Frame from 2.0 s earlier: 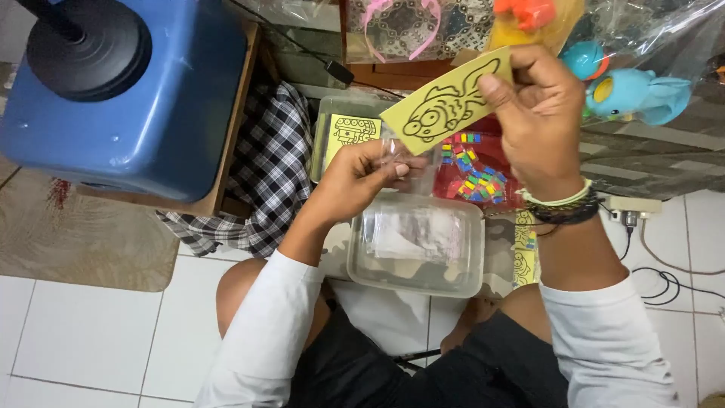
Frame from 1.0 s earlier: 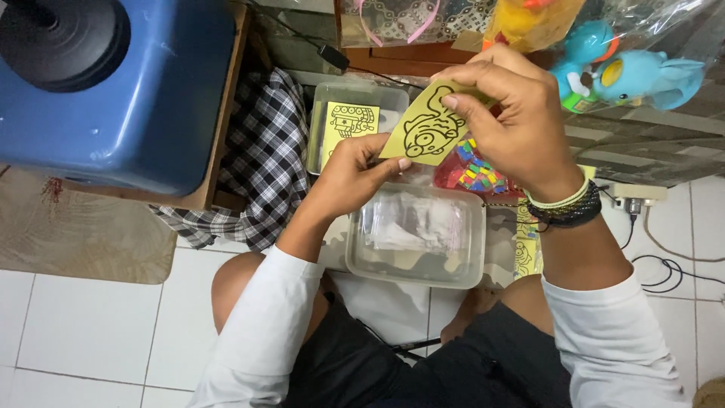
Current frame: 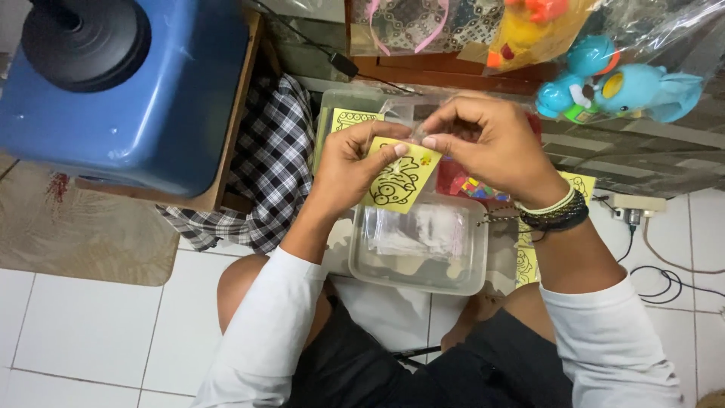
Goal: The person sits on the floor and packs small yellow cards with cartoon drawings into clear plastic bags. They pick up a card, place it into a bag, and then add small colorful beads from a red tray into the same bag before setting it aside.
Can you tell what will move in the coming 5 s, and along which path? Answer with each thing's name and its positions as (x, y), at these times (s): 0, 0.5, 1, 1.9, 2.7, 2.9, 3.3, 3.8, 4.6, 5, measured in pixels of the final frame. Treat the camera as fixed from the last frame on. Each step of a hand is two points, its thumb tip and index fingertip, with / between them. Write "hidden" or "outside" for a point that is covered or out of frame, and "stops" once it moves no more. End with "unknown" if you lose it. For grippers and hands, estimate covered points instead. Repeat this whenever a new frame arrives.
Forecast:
yellow card with fish drawing: (400, 175) (389, 147) (390, 143) (392, 128) (412, 149) (408, 152) (412, 155) (414, 158) (372, 117) (376, 121)
clear plastic bag: (402, 158) (396, 128) (396, 124) (394, 103) (427, 129) (416, 132) (421, 138) (421, 143) (373, 102) (379, 102)
small packet of colorful beads: hidden hidden (464, 155) (522, 98) (439, 100) (448, 121) (449, 110) (421, 162) (372, 147) (370, 151)
left hand: (402, 150)/(406, 136) (382, 145)/(386, 136) (382, 140)/(387, 125) (389, 121)/(385, 115) (404, 149)/(405, 142) (402, 151)/(403, 146) (401, 156)/(404, 149) (405, 160)/(406, 155) (362, 115)/(362, 102) (362, 122)/(362, 101)
right hand: (431, 144)/(426, 134) (479, 114)/(476, 109) (458, 168)/(468, 148) (531, 109)/(537, 79) (453, 127)/(443, 127) (454, 132)/(440, 122) (449, 112)/(444, 108) (444, 119)/(438, 108) (444, 132)/(439, 123) (436, 162)/(426, 153)

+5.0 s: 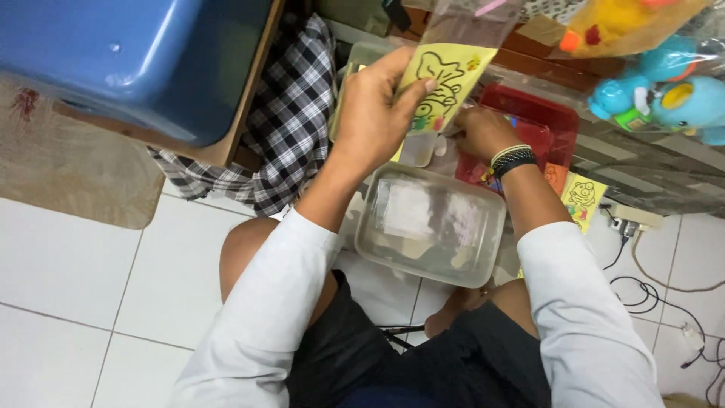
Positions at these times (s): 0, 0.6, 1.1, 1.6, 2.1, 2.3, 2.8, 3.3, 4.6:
yellow card with fish drawing: (442, 87) (431, 79) (472, 118) (476, 136) (471, 136) (470, 134) (484, 140) (478, 144) (443, 76)
clear plastic bag: (451, 63) (437, 52) (488, 98) (497, 118) (484, 114) (484, 110) (498, 116) (489, 123) (448, 52)
small packet of colorful beads: (426, 122) (425, 122) (455, 145) (455, 166) (451, 169) (454, 165) (466, 170) (465, 167) (438, 117)
thin wooden stick: hidden (511, 85) (584, 69) (516, 103) (488, 97) (489, 96) (498, 109) hidden hidden
left hand: (424, 86)/(430, 59) (421, 77)/(423, 55) (462, 119)/(468, 108) (471, 133)/(473, 127) (470, 122)/(464, 126) (471, 121)/(474, 114) (476, 128)/(477, 126) (476, 115)/(488, 106) (425, 81)/(430, 58)
right hand: (467, 142)/(458, 131) (542, 95)/(525, 87) (652, 43)/(622, 58) (537, 91)/(536, 91) (576, 67)/(575, 60) (534, 128)/(549, 79) (531, 108)/(523, 94) (515, 113)/(515, 122) (474, 142)/(477, 137)

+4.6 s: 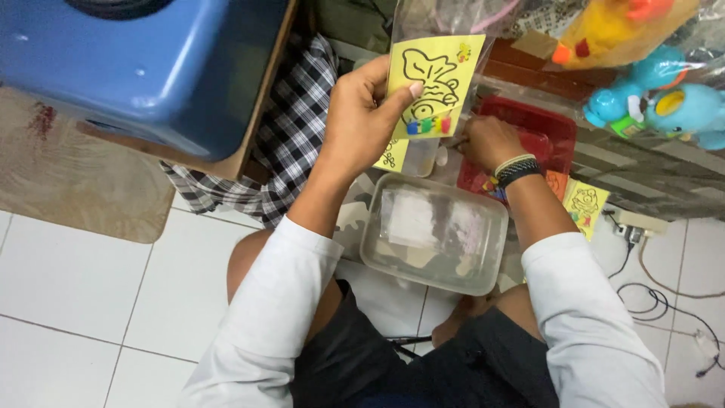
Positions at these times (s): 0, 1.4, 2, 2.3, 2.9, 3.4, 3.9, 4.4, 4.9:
yellow card with fish drawing: (432, 87) (480, 145) (459, 136) (458, 136) (454, 134) (455, 138) stops
clear plastic bag: (435, 66) (491, 120) (469, 106) (467, 113) (461, 121) (459, 130) (458, 140) stops
small packet of colorful beads: (428, 126) (473, 176) (454, 166) (452, 163) (450, 156) (450, 165) (451, 177) stops
left hand: (415, 92)/(418, 71) (468, 106)/(459, 32) (454, 115)/(471, 88) (455, 112)/(470, 86) (448, 116)/(457, 98) (445, 114)/(447, 97) (444, 114)/(442, 92) (441, 119)/(439, 92) (440, 116)/(443, 82)
right hand: (466, 149)/(469, 145) (536, 92)/(518, 102) (521, 97)/(542, 65) (488, 115)/(501, 88) (491, 118)/(499, 96) (490, 116)/(497, 95) (504, 114)/(504, 95) stops

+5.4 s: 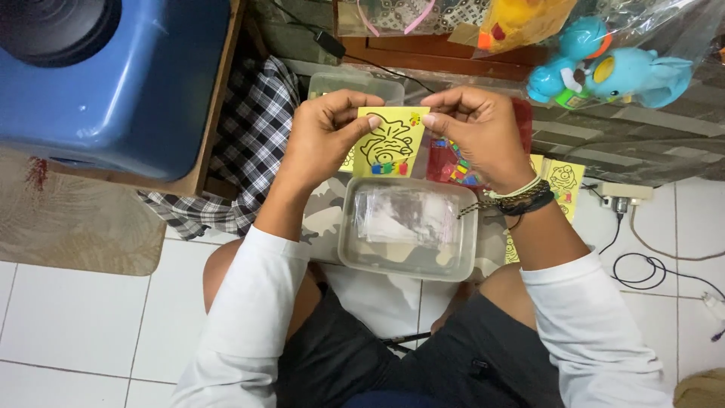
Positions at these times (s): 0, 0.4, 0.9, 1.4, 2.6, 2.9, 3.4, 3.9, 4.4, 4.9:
yellow card with fish drawing: (390, 142) (387, 142) (396, 136) (400, 117) (554, 210) (572, 221) (537, 240) (534, 250) stops
clear plastic bag: (392, 142) (389, 142) (398, 136) (403, 117) (556, 211) (574, 222) (538, 241) (534, 250) stops
small packet of colorful beads: (390, 168) (388, 162) (397, 169) (407, 152) (559, 228) (575, 235) (539, 253) (539, 256) (539, 259) (538, 262)
left hand: (375, 121)/(382, 100) (375, 119)/(376, 112) (376, 126)/(376, 116) (370, 117)/(369, 112) (395, 209)/(400, 192) (390, 218)/(401, 196) (392, 215)/(405, 194) (395, 216)/(406, 200) (404, 201)/(402, 186) (397, 202)/(401, 181)
right hand: (424, 120)/(430, 101) (420, 120)/(424, 114) (434, 109)/(435, 101) (426, 110)/(434, 101) unknown

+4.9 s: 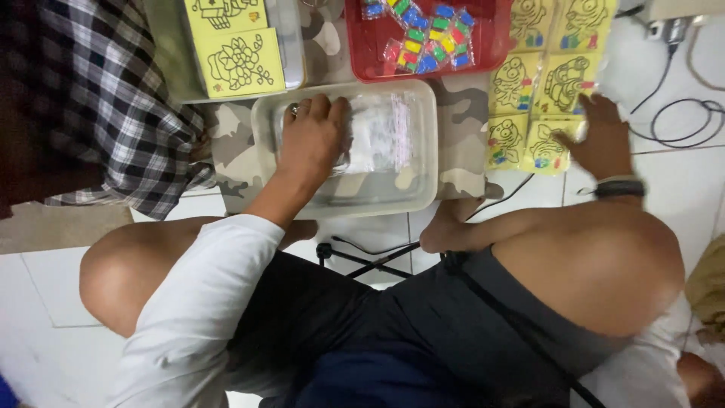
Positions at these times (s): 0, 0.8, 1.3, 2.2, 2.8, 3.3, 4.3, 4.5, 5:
clear plastic bag: (360, 134) (371, 125) (304, 78) (277, 63) outside outside outside outside (108, 1)
yellow card with tank drawing: (225, 8) (225, 8) (225, 8) (225, 8) hidden hidden outside outside outside
left hand: (342, 132)/(339, 103) (342, 125)/(341, 127) (287, 156)/(299, 114) (274, 128)/(280, 116) (82, 33)/(49, 12) (12, 14)/outside (138, 49)/(135, 31) (162, 55)/(162, 31) (159, 61)/(155, 32)
right hand: (555, 136)/(580, 94) (385, 164)/(359, 94) (336, 76)/(337, 62) (289, 104)/(298, 98) (283, 51)/(270, 34) outside unknown

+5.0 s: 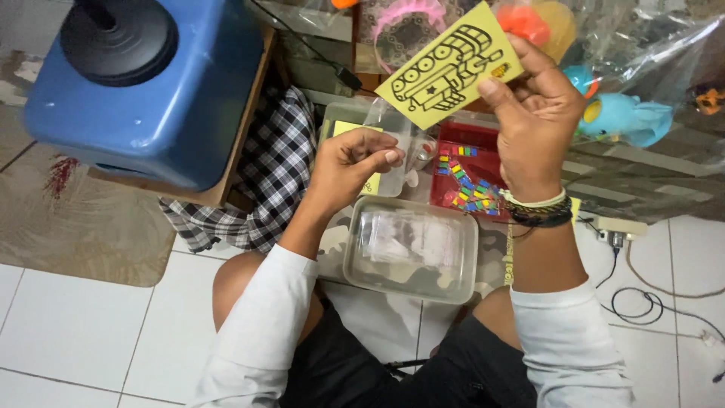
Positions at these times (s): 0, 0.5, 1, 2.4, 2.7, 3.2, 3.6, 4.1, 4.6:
clear plastic bag: (386, 130) (408, 157) (400, 155) (400, 156) (396, 149) (391, 161) (394, 148) (380, 138) (374, 116)
yellow card with tank drawing: (450, 66) (446, 69) (444, 65) (414, 123) (403, 138) (384, 177) (390, 165) (374, 154) (370, 141)
small packet of colorful beads: hidden hidden hidden hidden hidden hidden hidden (455, 169) (463, 154)
left hand: (394, 157)/(394, 146) (397, 166)/(400, 157) (403, 170)/(405, 160) (398, 165)/(402, 157) (392, 163)/(394, 156) (396, 162)/(395, 144) (377, 164)/(374, 164) (363, 152)/(365, 137) (362, 140)/(362, 123)
right hand: (482, 83)/(508, 36) (483, 83)/(509, 40) (483, 83)/(508, 40) (446, 109)/(449, 83) (432, 118)/(433, 103) (406, 157)/(408, 140) (436, 121)/(434, 122) (458, 178)/(460, 165) (470, 157)/(471, 151)

